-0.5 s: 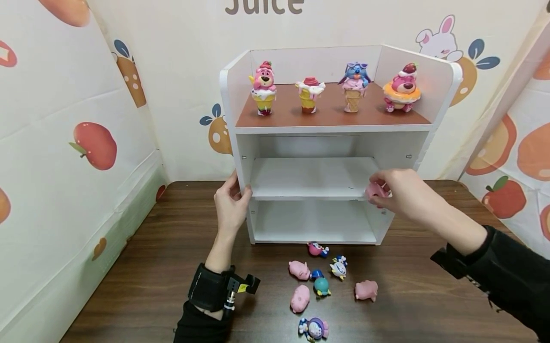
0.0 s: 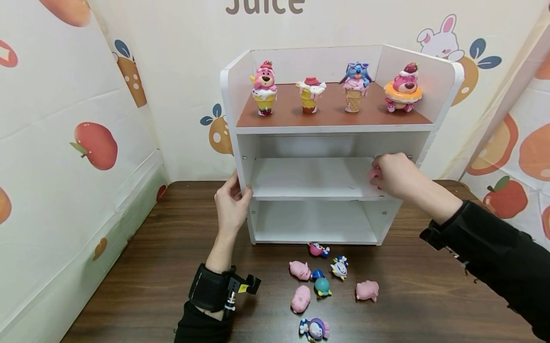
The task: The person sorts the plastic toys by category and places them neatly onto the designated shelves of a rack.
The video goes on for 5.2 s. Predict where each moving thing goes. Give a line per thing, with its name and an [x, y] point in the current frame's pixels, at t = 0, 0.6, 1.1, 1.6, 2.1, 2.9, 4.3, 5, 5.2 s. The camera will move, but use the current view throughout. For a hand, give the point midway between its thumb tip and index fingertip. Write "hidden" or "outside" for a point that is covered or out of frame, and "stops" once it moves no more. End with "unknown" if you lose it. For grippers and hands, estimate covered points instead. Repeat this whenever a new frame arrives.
pink toy pig: [367, 291] [367, 291] [367, 291] [367, 291] [367, 291] [367, 291] [365, 283] [367, 278] [367, 277]
right hand: [380, 177] [383, 174] [383, 174] [378, 171] [368, 217] [361, 279] [361, 284] [363, 271] [360, 278]

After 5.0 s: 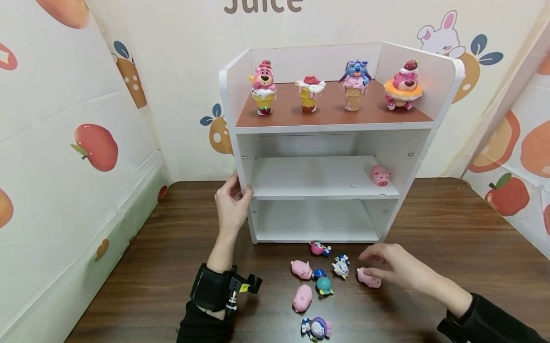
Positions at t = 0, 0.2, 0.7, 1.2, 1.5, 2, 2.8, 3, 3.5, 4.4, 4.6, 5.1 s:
pink toy pig: [369, 277] [368, 276] [369, 277] [368, 277] [364, 267] [357, 240] [347, 187] [346, 182] [346, 174] stops
right hand: [364, 269] [361, 277] [367, 284] [367, 282] [363, 272] [356, 242] [343, 190] [343, 186] [343, 176] [348, 176] [347, 190] [325, 237]

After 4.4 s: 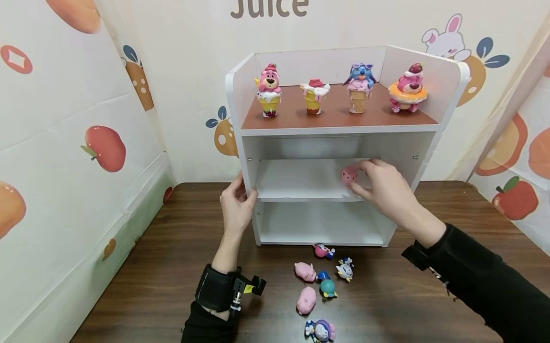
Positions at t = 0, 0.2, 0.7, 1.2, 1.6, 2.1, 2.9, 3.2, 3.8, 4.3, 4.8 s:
pink toy pig: [305, 272] [305, 272] [305, 272] [305, 272] [304, 270] [304, 271] [306, 266] [307, 261] [310, 234] [312, 205] [315, 187]
right hand: [352, 178] [352, 191] [329, 238] [308, 264] [302, 273] [302, 275] [303, 272] [304, 267] [306, 239] [309, 208] [310, 187]

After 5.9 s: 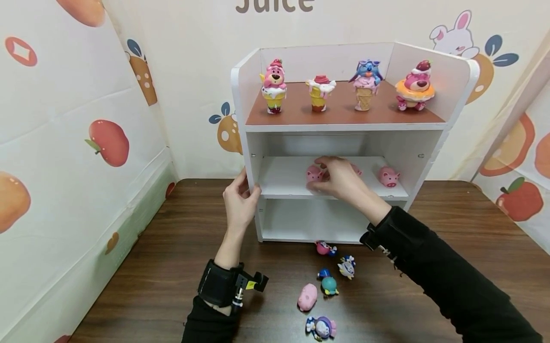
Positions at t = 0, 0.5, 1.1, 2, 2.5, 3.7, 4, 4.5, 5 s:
left hand: [253, 174] [253, 174] [253, 174] [253, 174] [253, 175] [261, 175] [288, 199] [307, 242] [315, 280]
right hand: [313, 174] [335, 170] [395, 168] [425, 172] [414, 175] stops

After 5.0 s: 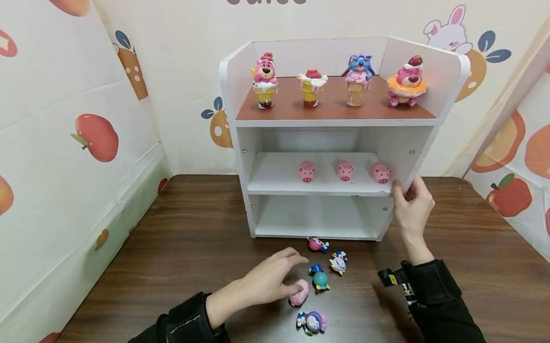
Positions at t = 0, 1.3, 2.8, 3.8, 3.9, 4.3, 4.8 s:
pink toy pig: [299, 293] [297, 284] [282, 272] [289, 286] [291, 287] [288, 286] [286, 287]
left hand: [306, 276] [296, 288] [286, 269] [286, 288] [287, 291] [290, 287] [283, 292]

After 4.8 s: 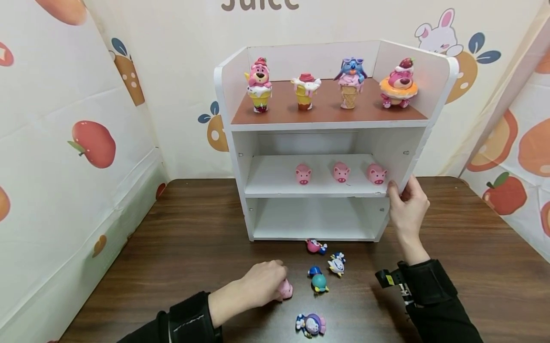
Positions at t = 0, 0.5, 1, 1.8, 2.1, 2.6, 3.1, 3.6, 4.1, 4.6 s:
pink toy pig: [284, 290] [283, 283] [283, 281] [283, 279] [282, 276] [275, 248] [269, 208] [270, 183] [268, 176] [268, 177]
left hand: [281, 294] [281, 281] [283, 284] [281, 285] [280, 283] [276, 251] [271, 212] [264, 186] [266, 173] [266, 172]

